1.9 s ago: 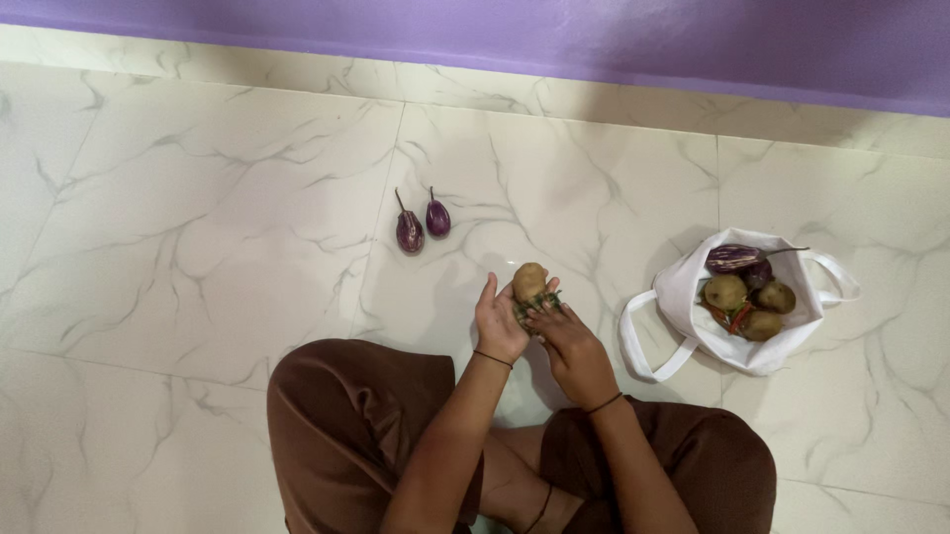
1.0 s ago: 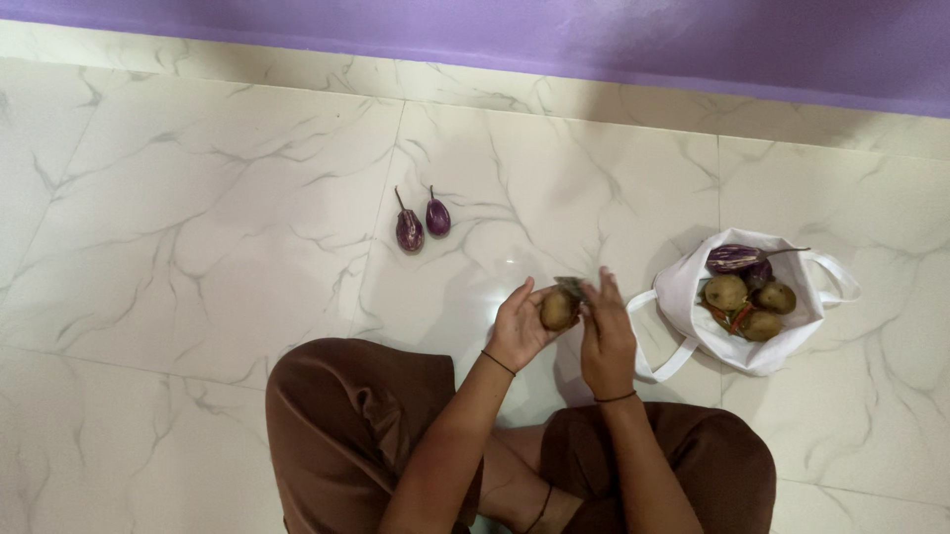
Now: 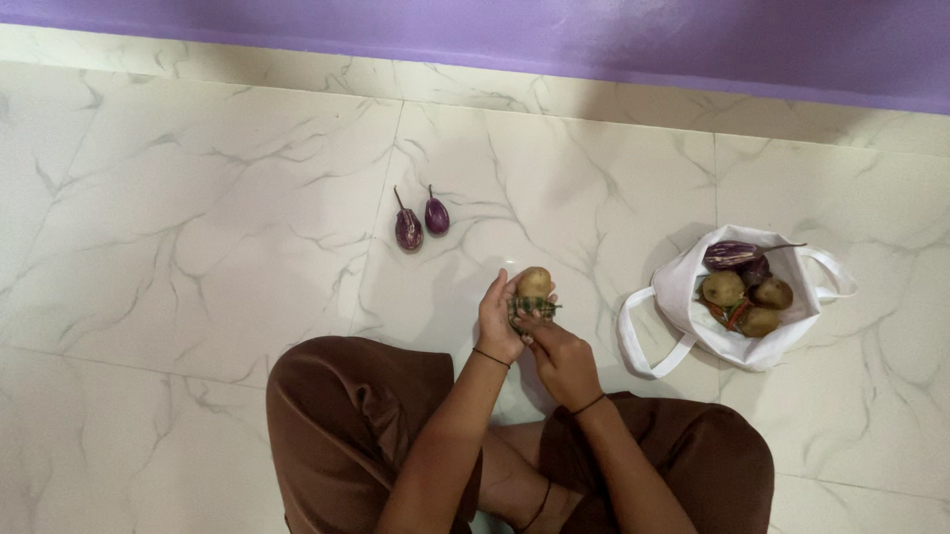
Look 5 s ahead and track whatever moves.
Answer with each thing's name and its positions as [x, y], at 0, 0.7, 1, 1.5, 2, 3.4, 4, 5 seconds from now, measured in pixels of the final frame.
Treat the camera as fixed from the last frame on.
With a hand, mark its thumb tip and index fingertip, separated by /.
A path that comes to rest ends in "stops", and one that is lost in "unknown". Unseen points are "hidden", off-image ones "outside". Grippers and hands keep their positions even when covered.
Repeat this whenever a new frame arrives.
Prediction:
small oval potato: [534, 285] [547, 309] [538, 299] [525, 285] [518, 276] [518, 232] stops
green checked cloth: [533, 309] [559, 278] [554, 282] [530, 313] [554, 318] hidden hidden [542, 336]
large round potato: [723, 288] [723, 288] [723, 288] [723, 288] [723, 288] [727, 292] [722, 295] [538, 298]
left hand: [500, 270]/[535, 271] [518, 278]/[559, 283] [517, 276]/[561, 284] [507, 277]/[528, 271] [512, 277]/[519, 275] [508, 277]/[522, 267] [512, 276]/[528, 266] [502, 275]/[561, 274]
right hand: [531, 340]/[519, 317] [565, 303]/[556, 285] [547, 318]/[539, 301] [537, 333]/[529, 317] [564, 316]/[563, 312] [711, 302]/[742, 283] [712, 305]/[733, 282] [534, 312]/[549, 279]

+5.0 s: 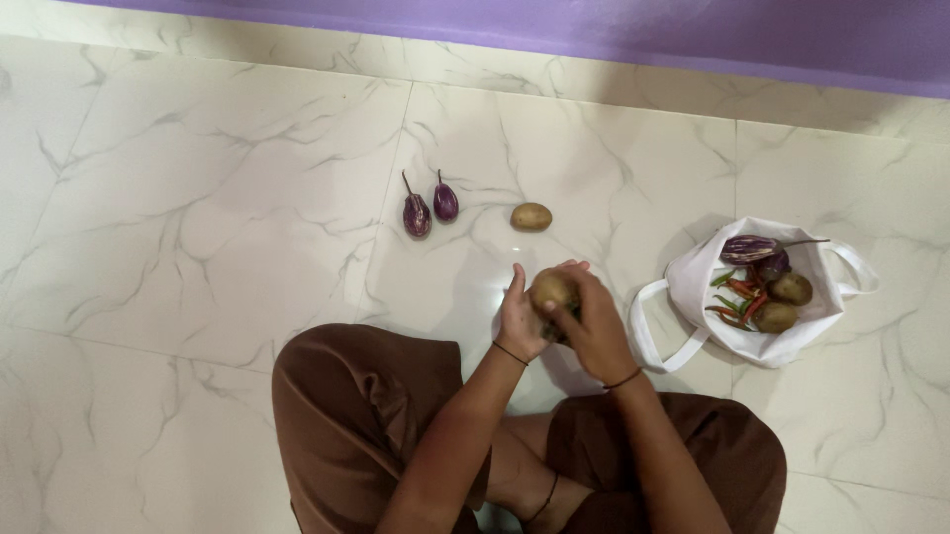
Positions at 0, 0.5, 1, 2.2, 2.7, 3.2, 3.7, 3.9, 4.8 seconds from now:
green checked cloth: [554, 329] [622, 312] [556, 295] [528, 326] [608, 309] [559, 310] [562, 310] [569, 311] [562, 306]
large round potato: [552, 291] [540, 300] [537, 307] [524, 291] [532, 299] [541, 310] [543, 303] [543, 306] [519, 307]
left hand: [513, 265]/[573, 265] [520, 263]/[560, 267] [531, 274]/[569, 267] [515, 269]/[536, 272] [525, 272]/[551, 267] [534, 282]/[570, 266] [528, 284]/[552, 282] [509, 282]/[550, 280] [495, 284]/[529, 278]
right hand: [546, 304]/[562, 270] [601, 309]/[644, 258] [577, 308]/[567, 279] [531, 354]/[509, 323] [634, 314]/[625, 301] [570, 326]/[557, 281] [569, 323]/[565, 280] [572, 322]/[572, 279] [578, 339]/[566, 280]

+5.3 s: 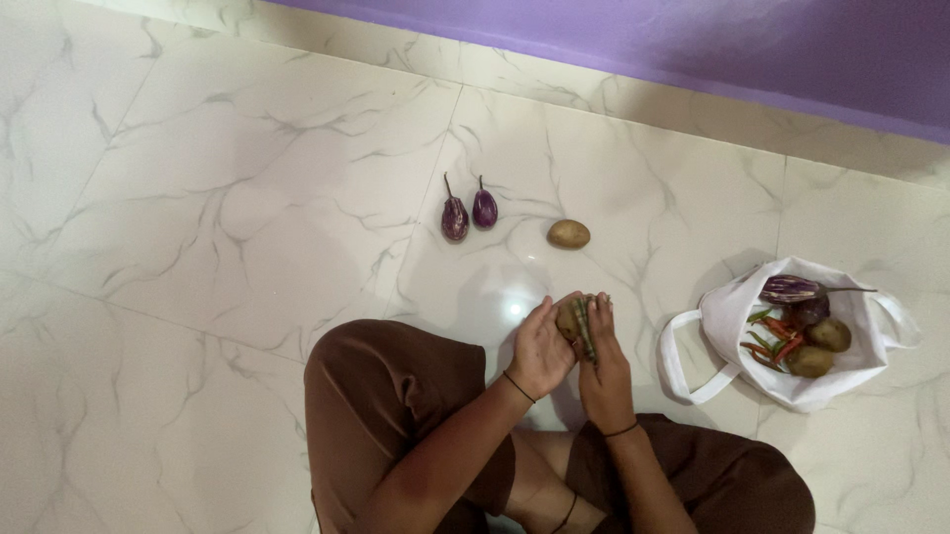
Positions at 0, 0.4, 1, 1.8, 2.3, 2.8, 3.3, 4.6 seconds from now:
green checked cloth: [585, 328] [566, 335] [659, 316] [583, 319] [582, 330] [617, 339] [585, 334] [624, 294]
large round potato: [570, 317] [569, 302] [579, 289] [580, 296] [578, 302] [578, 316] [573, 334] [565, 281]
left hand: [545, 296]/[583, 294] [535, 289]/[574, 291] [540, 270]/[578, 269] [551, 280]/[585, 282] [548, 285]/[586, 287] [545, 292]/[582, 294] [551, 306]/[588, 308] [547, 274]/[563, 267]
right hand: [590, 347]/[592, 299] [571, 359]/[573, 313] [675, 326]/[658, 312] [589, 344]/[587, 303] [589, 357]/[588, 314] [612, 350]/[628, 317] [591, 356]/[588, 316] [628, 314]/[633, 289]

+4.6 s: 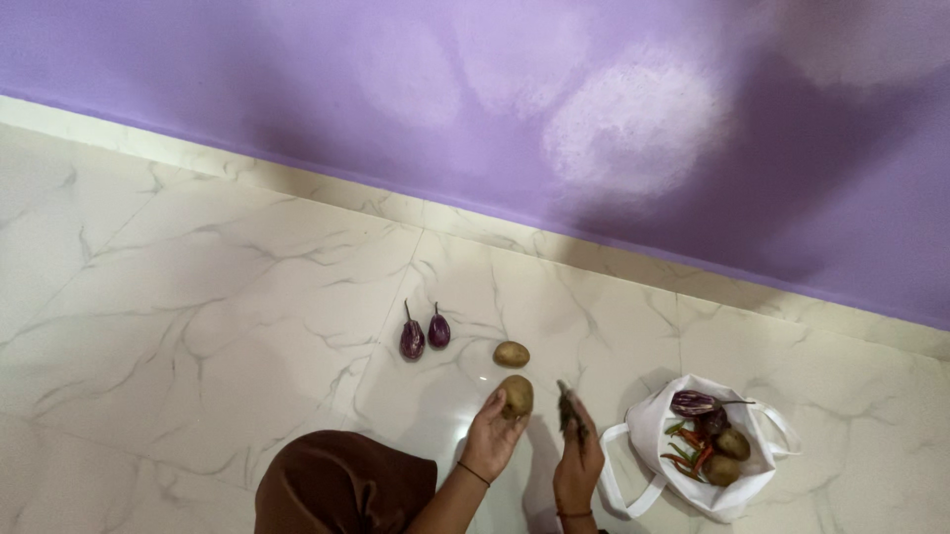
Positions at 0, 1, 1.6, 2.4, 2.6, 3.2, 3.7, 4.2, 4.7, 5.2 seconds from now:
green checked cloth: [567, 408] [525, 420] [554, 424] [532, 402] [528, 405] [570, 422] [541, 409] [526, 416] [574, 427] [549, 401]
large round potato: [515, 396] [525, 395] [518, 400] hidden hidden [522, 402] [526, 421] [529, 403] [526, 404] [533, 412]
left hand: [500, 389]/[513, 383] [506, 394]/[526, 390] [497, 387]/[518, 383] [492, 387]/[535, 393] [484, 390]/[531, 392] [475, 383]/[524, 383] [499, 391]/[544, 400] [488, 386]/[532, 394] [496, 382]/[531, 388] [516, 397]/[541, 400]
right hand: [571, 427]/[574, 403] [525, 444]/[532, 403] [556, 431]/[551, 406] [525, 428]/[517, 397] [515, 435]/[509, 403] [576, 431]/[565, 430] [535, 425]/[528, 402] [515, 444]/[506, 414] [589, 428]/[574, 426] [551, 421]/[550, 397]

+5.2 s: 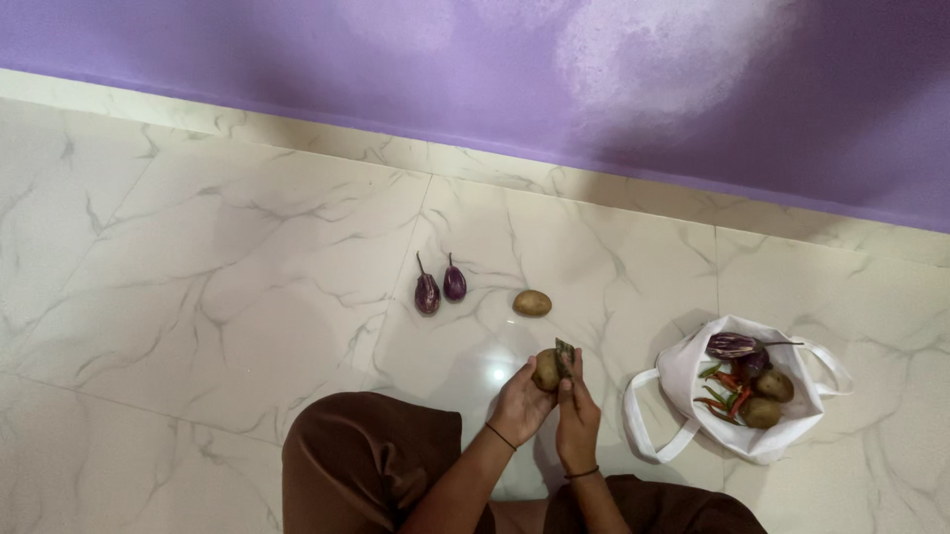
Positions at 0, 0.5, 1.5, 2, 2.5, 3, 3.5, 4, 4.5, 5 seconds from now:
green checked cloth: [564, 359] [558, 356] [573, 375] [558, 357] [536, 378] [581, 366] [546, 367] [547, 405] [554, 362] [536, 369]
left hand: [530, 355]/[557, 357] [532, 358]/[563, 350] [514, 347]/[540, 348] [519, 353]/[554, 356] [496, 347]/[535, 346] [509, 347]/[548, 349] [506, 350]/[542, 349] [494, 349]/[531, 342] [512, 349]/[549, 349] [497, 347]/[534, 346]
right hand: [566, 379]/[566, 354] [546, 384]/[550, 352] [602, 384]/[582, 373] [552, 386]/[552, 359] [528, 414]/[519, 392] [592, 374]/[588, 352] [529, 399]/[525, 373] [563, 406]/[546, 392] [554, 380]/[547, 360] [526, 408]/[516, 383]

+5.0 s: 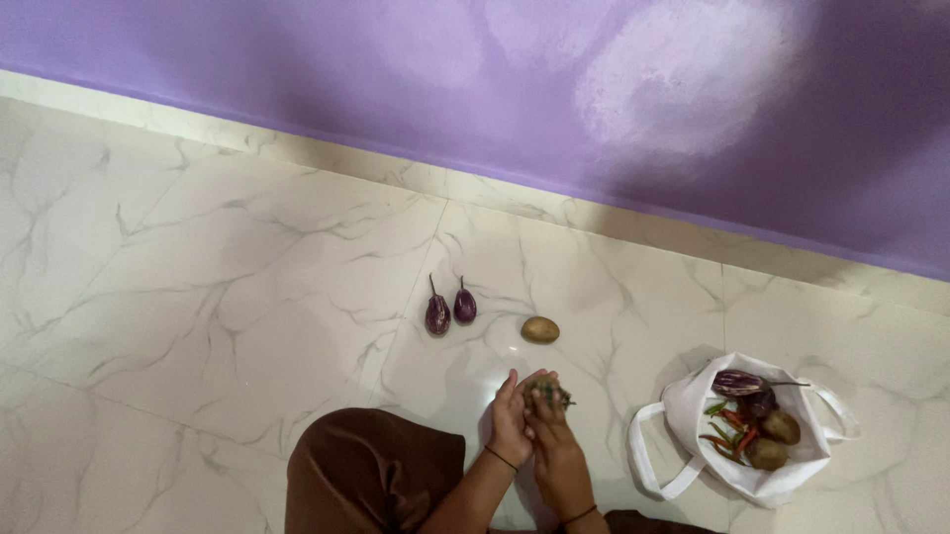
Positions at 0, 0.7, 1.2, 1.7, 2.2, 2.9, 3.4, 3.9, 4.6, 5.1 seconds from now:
green checked cloth: [548, 395] [563, 386] [567, 392] [578, 405] [553, 391] [570, 385] [556, 394] [542, 402] [550, 381] [530, 401]
large round potato: [547, 397] [545, 394] [550, 395] [540, 391] [541, 400] [551, 395] [545, 391] [539, 387] [539, 409] [522, 388]
left hand: [509, 370]/[545, 372] [526, 370]/[555, 371] [538, 382]/[554, 376] [521, 373]/[540, 370] [522, 371]/[560, 373] [522, 369]/[558, 370] [532, 370]/[568, 382] [520, 367]/[548, 370] [535, 381]/[552, 382] [513, 368]/[526, 382]
right hand: [536, 433]/[526, 407] [562, 411]/[567, 387] [568, 410]/[574, 376] [583, 417]/[581, 397] [553, 420]/[557, 385] [579, 409]/[579, 379] [544, 423]/[538, 389] [553, 441]/[539, 413] [566, 418]/[556, 386] [539, 438]/[526, 406]

